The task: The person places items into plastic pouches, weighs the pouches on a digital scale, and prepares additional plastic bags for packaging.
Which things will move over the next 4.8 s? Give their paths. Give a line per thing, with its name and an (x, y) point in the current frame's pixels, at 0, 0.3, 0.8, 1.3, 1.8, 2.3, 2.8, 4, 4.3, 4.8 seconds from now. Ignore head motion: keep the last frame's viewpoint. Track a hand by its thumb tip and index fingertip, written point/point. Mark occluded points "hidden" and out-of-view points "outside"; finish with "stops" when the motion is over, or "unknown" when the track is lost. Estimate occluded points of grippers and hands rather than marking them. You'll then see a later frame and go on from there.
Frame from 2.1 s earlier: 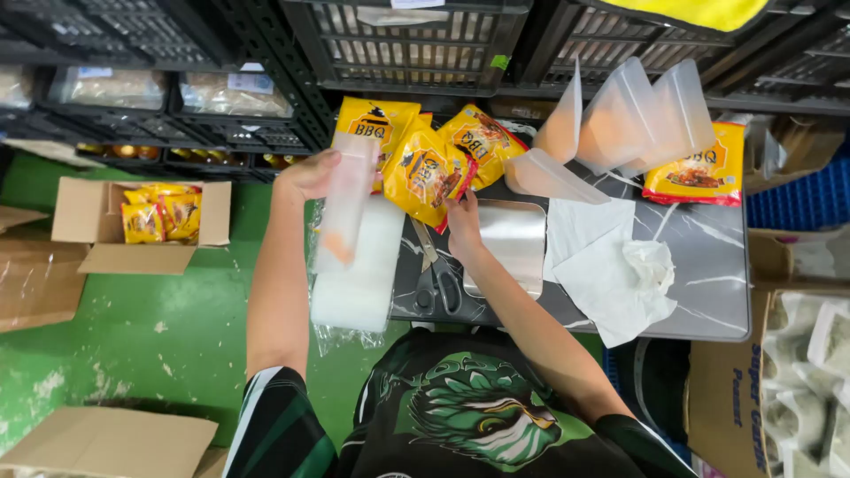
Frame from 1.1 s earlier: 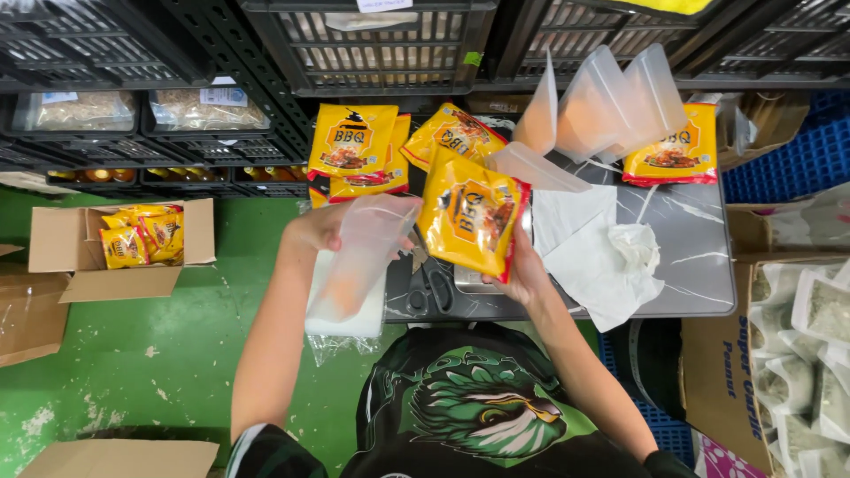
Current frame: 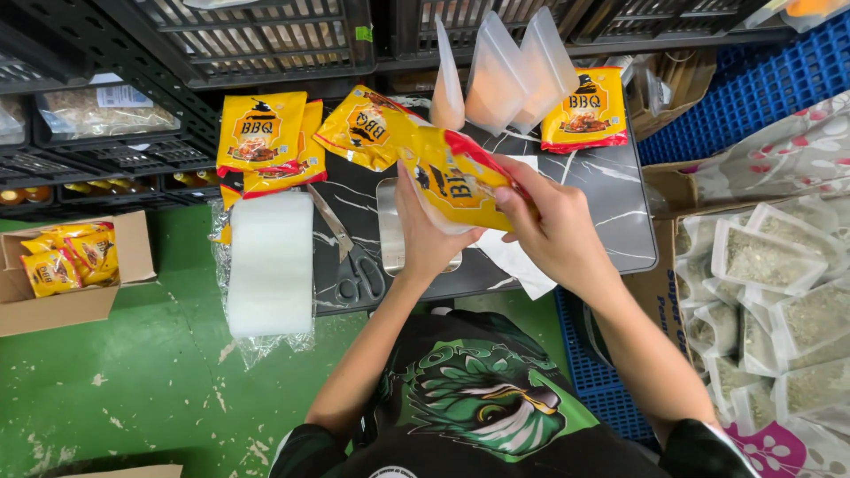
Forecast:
yellow BBQ seasoning packet: (458, 178) (431, 182) (423, 185) (422, 187) (411, 181) (406, 183) (405, 186) (474, 170) (447, 165) (441, 176)
clear pouch with orange powder: (438, 212) (442, 221) (424, 215) (426, 215) (420, 218) (422, 221) (425, 224) (350, 196) (365, 202) (434, 216)
left hand: (485, 229)/(400, 163) (478, 217)/(381, 175) (471, 212)/(379, 176) (466, 212)/(379, 176) (458, 212)/(369, 183) (459, 217)/(370, 183) (458, 214)/(368, 182) (441, 198)/(380, 157) (445, 201)/(376, 160) (477, 219)/(392, 170)
right hand: (500, 193)/(490, 159) (472, 205)/(473, 184) (470, 196)/(478, 180) (479, 200)/(485, 189) (464, 190)/(473, 180) (454, 190)/(463, 176) (449, 195)/(458, 178) (485, 200)/(491, 181) (500, 202)/(513, 208) (493, 202)/(515, 205)

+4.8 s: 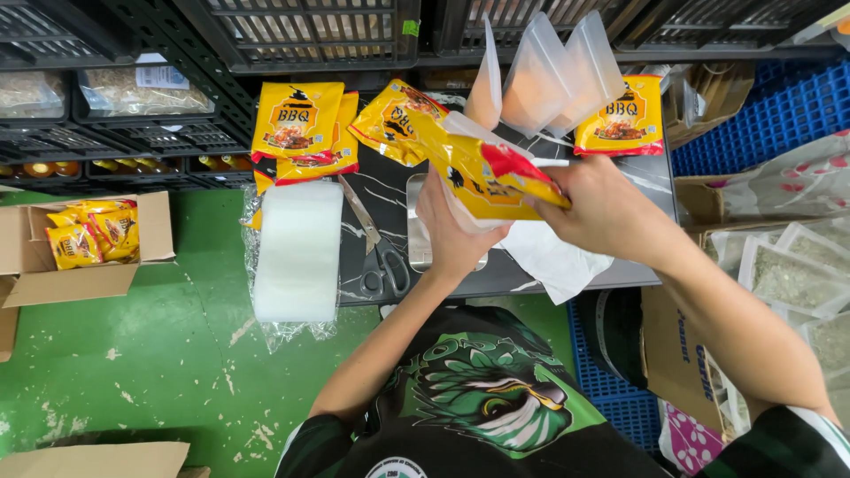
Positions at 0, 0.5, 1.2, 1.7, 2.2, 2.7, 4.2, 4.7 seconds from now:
yellow BBQ seasoning packet: (485, 173) (560, 147) (640, 108) (630, 102) (633, 113) stops
clear pouch with orange powder: (465, 212) (469, 200) stops
yellow BBQ seasoning packet: (393, 119) (393, 119) (393, 119) (393, 119) (393, 119) (393, 119) (345, 164) (335, 187)
clear pouch with orange powder: (467, 127) (467, 127) (467, 127) (467, 127) (467, 127) (467, 127) (491, 170) (461, 109)
left hand: (512, 218)/(433, 163) (518, 223)/(431, 162) (510, 224)/(433, 161) (514, 233)/(432, 165) (374, 214)/(400, 226) (390, 180)/(387, 184) (322, 147)/(323, 134) (313, 189)/(318, 164)
right hand: (535, 202)/(557, 207) (562, 176)/(568, 173) (636, 118)/(631, 130) (640, 139)/(630, 155) (639, 174)/(613, 187) (600, 189)/(581, 205) (540, 191)/(531, 187) (469, 65)/(461, 62)

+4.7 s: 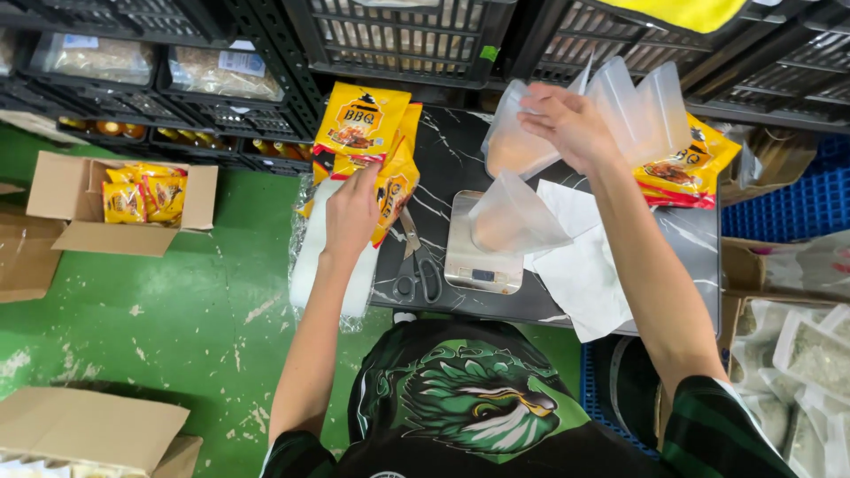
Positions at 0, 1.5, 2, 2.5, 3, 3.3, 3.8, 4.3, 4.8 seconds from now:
yellow BBQ seasoning packet: (388, 190) (347, 264) (335, 245) (328, 255) (341, 261) (352, 259) (324, 258) (321, 258) (333, 257)
gray-handled scissors: (413, 252) (413, 252) (413, 252) (413, 252) (413, 252) (413, 252) (421, 242) (428, 282) (417, 290)
left hand: (367, 188)/(376, 165) (355, 231)/(339, 243) (342, 233)/(340, 233) (338, 244)/(333, 241) (320, 275)/(332, 236) (337, 248)/(331, 247) (317, 249)/(314, 251) (323, 241)/(316, 238) (333, 239)/(326, 235)
right hand: (539, 96)/(530, 91) (362, 242)/(361, 254) (352, 242)/(351, 254) (353, 260)/(342, 267) (364, 249)/(360, 264) (411, 233)/(404, 228) (411, 287)/(427, 266) (421, 320)/(435, 283) (416, 332)/(424, 294)

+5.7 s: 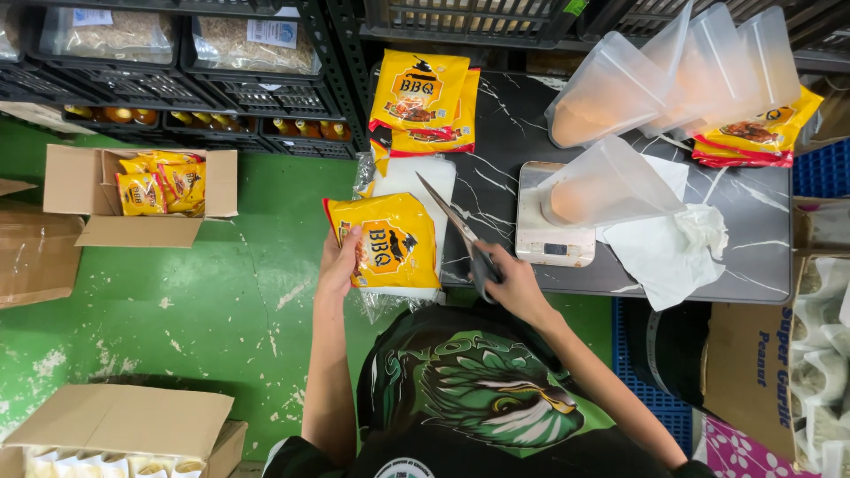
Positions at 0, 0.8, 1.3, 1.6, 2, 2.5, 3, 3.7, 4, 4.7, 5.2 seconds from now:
clear pouch with orange powder: (607, 186) (607, 186) (607, 186) (613, 193) (605, 188) (604, 197) (594, 201) (594, 213) (594, 216) (592, 213) (611, 207)
yellow BBQ seasoning packet: (384, 242) (716, 261) (848, 267) outside (822, 200) (767, 188) (727, 183) (687, 189) (685, 186) (669, 181) (703, 185)
gray-handled scissors: (469, 239) (464, 222) stops
left hand: (368, 221)/(362, 219) (664, 295)/(655, 244) (743, 307)/(732, 271) (686, 246)/(657, 154) (670, 229)/(644, 152) (659, 229)/(637, 146) (648, 232)/(617, 149) (645, 236)/(598, 167) (640, 235)/(592, 169) (638, 239)/(580, 168) (654, 231)/(604, 160)
right hand: (476, 281)/(473, 244) (669, 296)/(651, 209) (820, 310)/(793, 243) outside/(802, 213) (832, 233)/(781, 202) (753, 225)/(777, 188) (728, 217)/(754, 199) (711, 222)/(737, 219) (708, 215)/(734, 217) (697, 217)/(721, 191) (714, 216)/(730, 200)

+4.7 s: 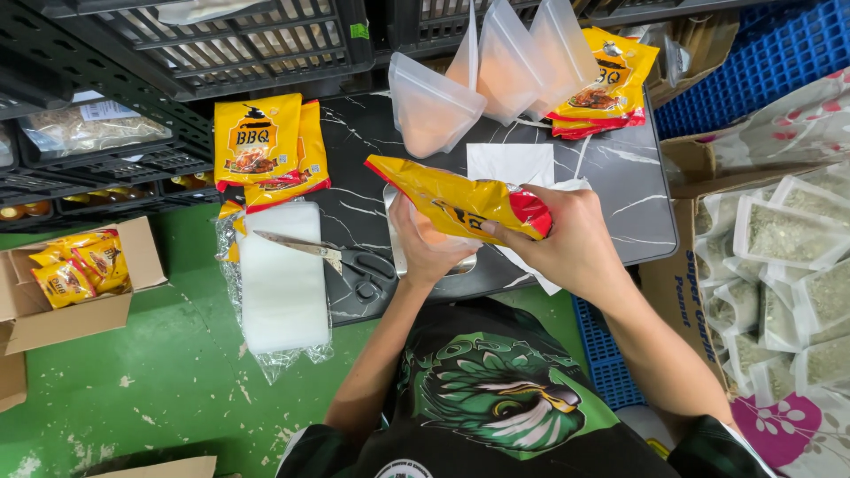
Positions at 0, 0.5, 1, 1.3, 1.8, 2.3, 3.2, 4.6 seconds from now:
clear pouch with orange powder: (438, 228) (444, 224) (450, 212) (447, 208) (445, 209) (445, 209) (445, 214) (451, 210)
yellow BBQ seasoning packet: (462, 200) (498, 195) (552, 170) (560, 155) (557, 152) (592, 156) (507, 173) (533, 145)
left hand: (485, 245)/(404, 192) (490, 237)/(415, 184) (496, 230)/(420, 173) (499, 227)/(407, 169) (471, 247)/(384, 177) (405, 217)/(374, 192) (491, 224)/(420, 185) (495, 236)/(418, 181)
right hand: (493, 233)/(514, 199) (513, 225)/(527, 205) (561, 182)/(534, 163) (564, 180)/(530, 168) (566, 188)/(546, 170) (601, 191)/(573, 184) (527, 221)/(547, 185) (543, 175)/(529, 170)

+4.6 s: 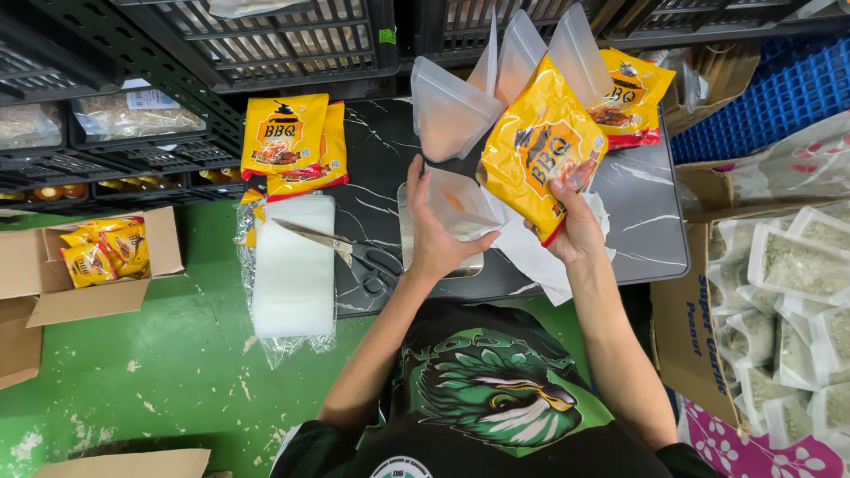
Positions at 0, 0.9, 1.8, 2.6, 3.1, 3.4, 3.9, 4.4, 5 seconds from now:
yellow BBQ seasoning packet: (543, 150) (550, 155) (567, 153) (536, 157) (526, 160) (528, 157) (518, 160) stops
left hand: (500, 232)/(429, 171) (388, 206)/(399, 224) (399, 212)/(396, 208) (490, 222)/(428, 178) (453, 170)/(448, 165) stops
right hand: (552, 179)/(539, 176) (559, 192)/(546, 181) (563, 189)/(564, 173) (528, 191)/(547, 171) (534, 200)/(550, 172) (537, 196)/(552, 168) (535, 196)/(549, 169) (534, 202)/(550, 174) (535, 204)/(548, 178)

